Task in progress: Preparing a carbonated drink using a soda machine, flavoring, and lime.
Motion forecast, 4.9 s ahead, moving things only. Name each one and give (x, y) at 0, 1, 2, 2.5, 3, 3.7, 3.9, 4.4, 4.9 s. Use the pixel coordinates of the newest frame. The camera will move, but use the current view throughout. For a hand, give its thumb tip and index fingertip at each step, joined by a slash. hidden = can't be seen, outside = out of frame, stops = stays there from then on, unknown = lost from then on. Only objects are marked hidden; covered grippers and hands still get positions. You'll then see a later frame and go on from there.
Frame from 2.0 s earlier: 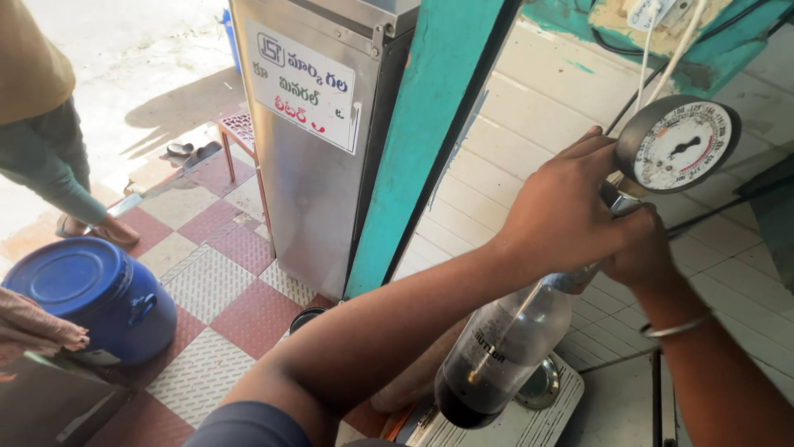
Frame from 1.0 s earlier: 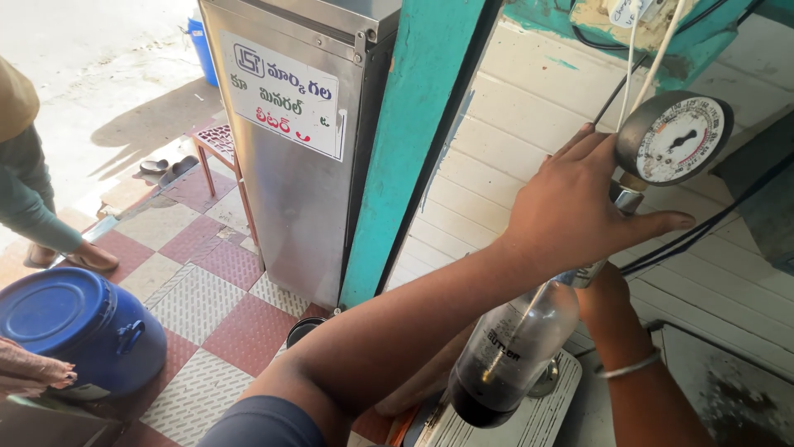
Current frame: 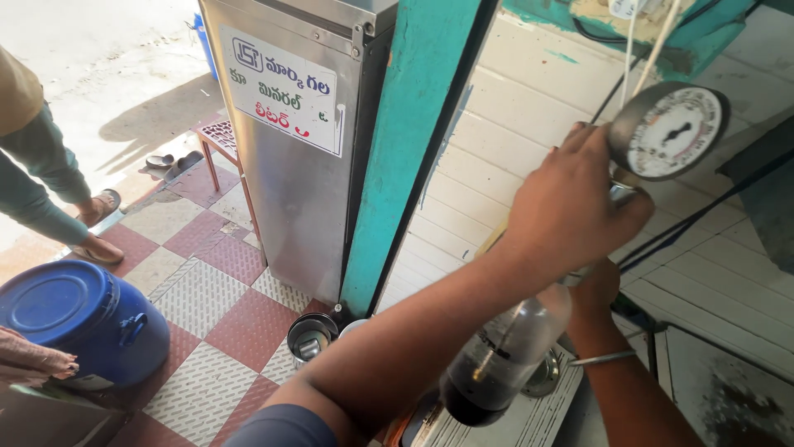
clear soda bottle with black base: (502, 351) (529, 355) stops
dark green valve handle: (634, 313) (630, 298) (621, 243) (617, 241) (620, 242) stops
right hand: (542, 254)/(568, 239) (543, 250)/(560, 260) (532, 252)/(543, 241) (537, 239)/(549, 236) (540, 236)/(553, 244) stops

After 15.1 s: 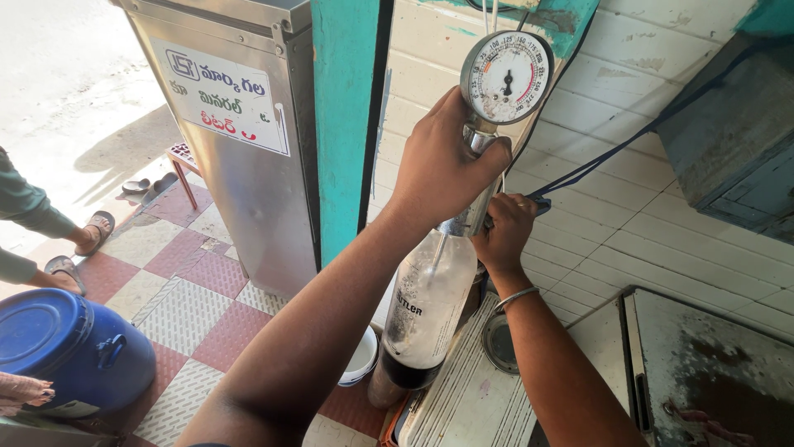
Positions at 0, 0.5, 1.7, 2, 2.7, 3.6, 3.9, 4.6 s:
clear soda bottle with black base: (427, 307) (428, 307) (427, 306) (427, 307) (418, 308) (409, 303) (410, 300) (419, 303)
dark green valve handle: (541, 205) (542, 204) (542, 204) (541, 205) (539, 205) (558, 253) (517, 196) (537, 202)
left hand: (501, 146)/(482, 112) (502, 145)/(483, 111) (501, 147)/(481, 112) (503, 146)/(484, 111) (502, 146)/(481, 109) (502, 147)/(481, 110) (500, 145)/(483, 105) (503, 145)/(486, 97)
right hand: (465, 208)/(481, 216) (465, 209)/(483, 217) (464, 209)/(481, 217) (467, 211)/(482, 213) (467, 229)/(481, 220) (476, 226)/(494, 218) (455, 224)/(459, 182) (472, 227)/(481, 219)

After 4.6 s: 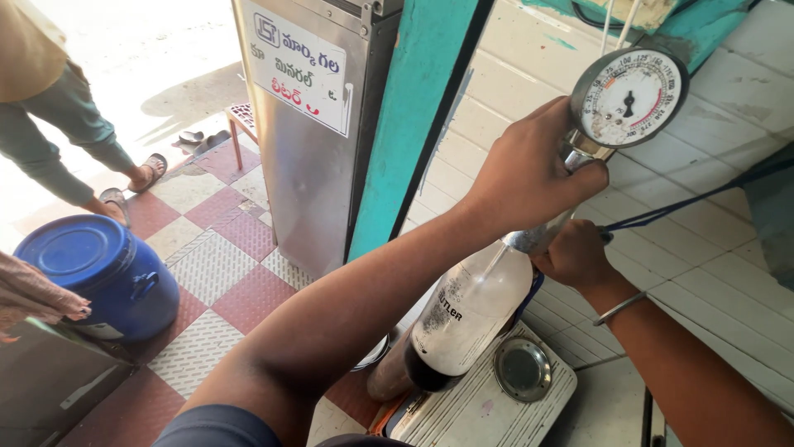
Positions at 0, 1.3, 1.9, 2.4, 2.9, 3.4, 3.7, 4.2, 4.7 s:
clear soda bottle with black base: (468, 314) (455, 311) (471, 304) (461, 311) (508, 291) (486, 272) (470, 298) (461, 300) (460, 299)
steel soda machine with pressure gauge: (578, 161) (587, 169) (595, 161) (586, 165) (560, 165) stops
dark green valve handle: (604, 236) (635, 269) (617, 250) (601, 231) (577, 239) stops
left hand: (598, 171)/(588, 117) (608, 179)/(593, 131) (612, 169)/(599, 121) (608, 173)/(594, 123) (522, 317)/(519, 252) (488, 336)/(509, 303) (466, 352)/(481, 302) (412, 325)/(437, 248) (411, 276)/(415, 281)
right hand: (524, 246)/(534, 240) (530, 245)/(546, 202) (504, 224)/(514, 173) (509, 239)/(528, 195) (514, 295)/(524, 269) (502, 288)/(484, 268) (505, 302)/(472, 277) (485, 344)/(477, 330) (453, 320)/(414, 316)

